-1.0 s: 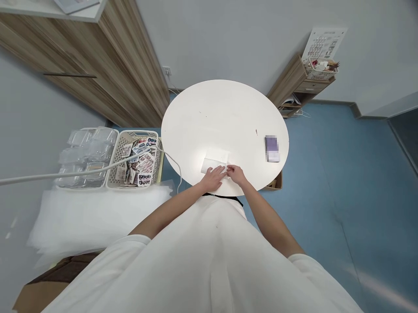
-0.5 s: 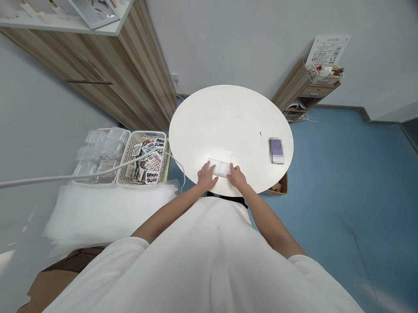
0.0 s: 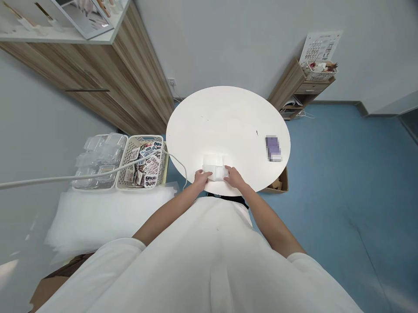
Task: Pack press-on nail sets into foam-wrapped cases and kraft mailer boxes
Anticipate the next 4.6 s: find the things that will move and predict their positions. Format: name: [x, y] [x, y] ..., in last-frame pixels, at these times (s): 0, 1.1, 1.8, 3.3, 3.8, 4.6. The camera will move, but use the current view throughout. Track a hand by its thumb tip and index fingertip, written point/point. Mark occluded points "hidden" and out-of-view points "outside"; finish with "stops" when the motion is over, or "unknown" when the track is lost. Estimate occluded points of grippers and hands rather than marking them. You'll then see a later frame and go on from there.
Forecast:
white foam-wrapped nail case: [218, 173] [222, 173] [225, 178] [224, 165] [193, 154] [180, 146]
left hand: [212, 175]/[207, 172] [222, 179]/[225, 172] [224, 176]/[225, 173] [218, 171]/[215, 170] [190, 162]/[188, 159] [179, 158]/[176, 153]
right hand: [225, 179]/[226, 167] [227, 178]/[226, 167] [227, 186]/[226, 179] [228, 174]/[228, 166] [198, 166]/[198, 156] [187, 161]/[187, 149]

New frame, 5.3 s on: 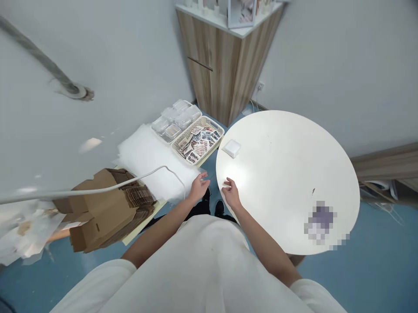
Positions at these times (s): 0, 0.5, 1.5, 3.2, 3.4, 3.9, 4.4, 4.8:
kraft mailer box: [98, 211] [98, 211] [94, 212] [135, 183] [176, 183] [261, 200] [267, 192] [272, 187]
left hand: [209, 181]/[208, 173] [158, 196]/[155, 188] [116, 227]/[124, 227] [111, 212]/[116, 205] [152, 201]/[156, 194] [234, 199]/[239, 194] [241, 186]/[243, 182] [247, 194]/[250, 182]
right hand: [224, 188]/[227, 178] [175, 197]/[175, 192] [129, 210]/[128, 204] [174, 202]/[179, 184] [206, 206]/[210, 190] [281, 224]/[271, 215] [281, 217]/[276, 212] [279, 214]/[290, 211]

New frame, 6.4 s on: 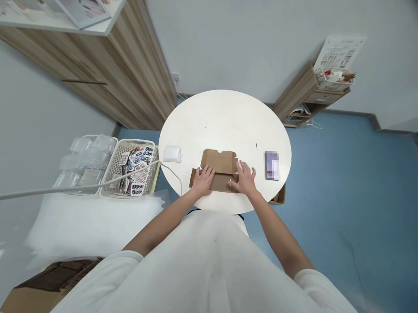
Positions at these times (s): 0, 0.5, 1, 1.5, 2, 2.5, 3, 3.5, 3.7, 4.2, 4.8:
kraft mailer box: [219, 171] [215, 180] [215, 182] [215, 182] [213, 184] [212, 182] [213, 180] stops
left hand: [212, 190]/[216, 170] [195, 192]/[187, 176] [196, 186]/[198, 182] [202, 186]/[200, 181] [197, 187]/[198, 181] [205, 200]/[202, 173] [206, 199]/[205, 171] [207, 198]/[206, 171] stops
right hand: [231, 181]/[235, 165] [226, 197]/[227, 175] [224, 198]/[226, 176] [221, 201]/[223, 176] [220, 204]/[221, 178] [222, 200]/[222, 176] [231, 192]/[244, 179] [231, 189]/[235, 183] [228, 187]/[230, 182] [229, 189]/[230, 185] [226, 191]/[230, 185]

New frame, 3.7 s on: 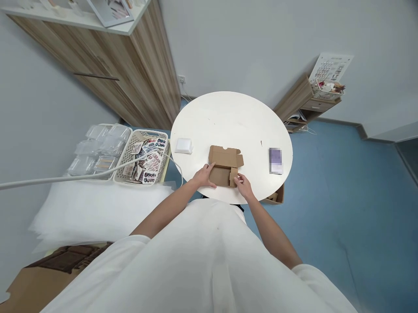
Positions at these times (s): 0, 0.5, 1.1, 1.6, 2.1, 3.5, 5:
white foam-wrapped nail case: [184, 145] [184, 145] [184, 145] [184, 145] [184, 145] [184, 145] [235, 155]
kraft mailer box: [224, 166] [224, 167] [226, 167] [227, 166] [241, 159] [246, 150] [246, 150]
left hand: [216, 188]/[215, 163] [217, 190]/[215, 164] [218, 191]/[216, 164] [219, 183]/[208, 167] [228, 175]/[227, 167] [209, 169]/[204, 162] [231, 162]/[229, 154]
right hand: [236, 178]/[237, 174] [236, 181]/[236, 178] [233, 182]/[236, 178] [237, 182]/[241, 177] [249, 176]/[248, 172] [243, 173]/[244, 166] [240, 160]/[242, 157]

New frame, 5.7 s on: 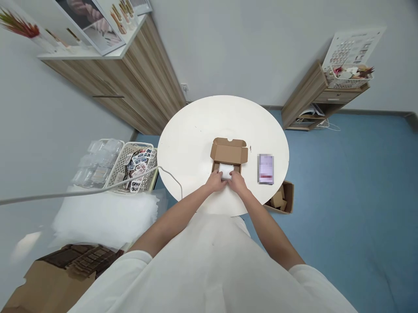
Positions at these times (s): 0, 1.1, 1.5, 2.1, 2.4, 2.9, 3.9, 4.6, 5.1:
white foam-wrapped nail case: [226, 171] [216, 176] [216, 176] hidden hidden hidden hidden hidden hidden
kraft mailer box: [228, 160] [216, 164] [212, 168] [210, 179] [212, 179] [213, 179] stops
left hand: [227, 183]/[225, 176] [194, 152]/[200, 156] [193, 154]/[204, 157] [200, 181]/[202, 176] [203, 188]/[204, 182] [201, 194]/[199, 177] [204, 174]/[205, 167] [203, 176]/[204, 171] [203, 174]/[205, 172]
right hand: [229, 181]/[228, 176] [242, 152]/[235, 161] [240, 155]/[230, 161] [222, 186]/[225, 180] [219, 189]/[223, 185] [222, 196]/[230, 180] [231, 174]/[231, 169] stops

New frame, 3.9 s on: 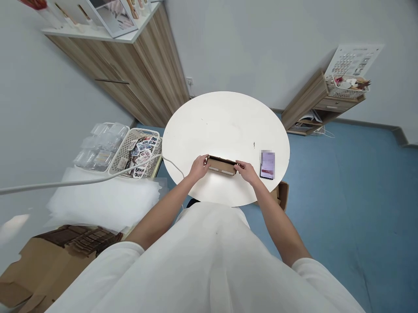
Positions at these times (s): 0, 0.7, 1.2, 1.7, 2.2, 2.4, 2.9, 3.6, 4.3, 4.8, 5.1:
kraft mailer box: [222, 166] [220, 168] [220, 167] [216, 174] [216, 178] [216, 177] [224, 181] [298, 206] hidden hidden hidden
left hand: [209, 164]/[210, 158] [209, 165]/[209, 161] [208, 164]/[209, 163] [201, 181]/[203, 170] [207, 181]/[202, 172] [207, 182]/[204, 172] [216, 177]/[214, 172] [299, 204]/[289, 192] [260, 196]/[258, 190] [193, 183]/[193, 178] [156, 187]/[156, 182]
right hand: [236, 166]/[235, 162] [234, 168]/[234, 162] [233, 168]/[234, 165] [225, 187]/[228, 178] [224, 184]/[231, 180] [223, 185]/[230, 180] [233, 187]/[238, 182] [310, 216]/[314, 216] [275, 204]/[271, 199] [212, 192]/[209, 189] [176, 188]/[174, 185]

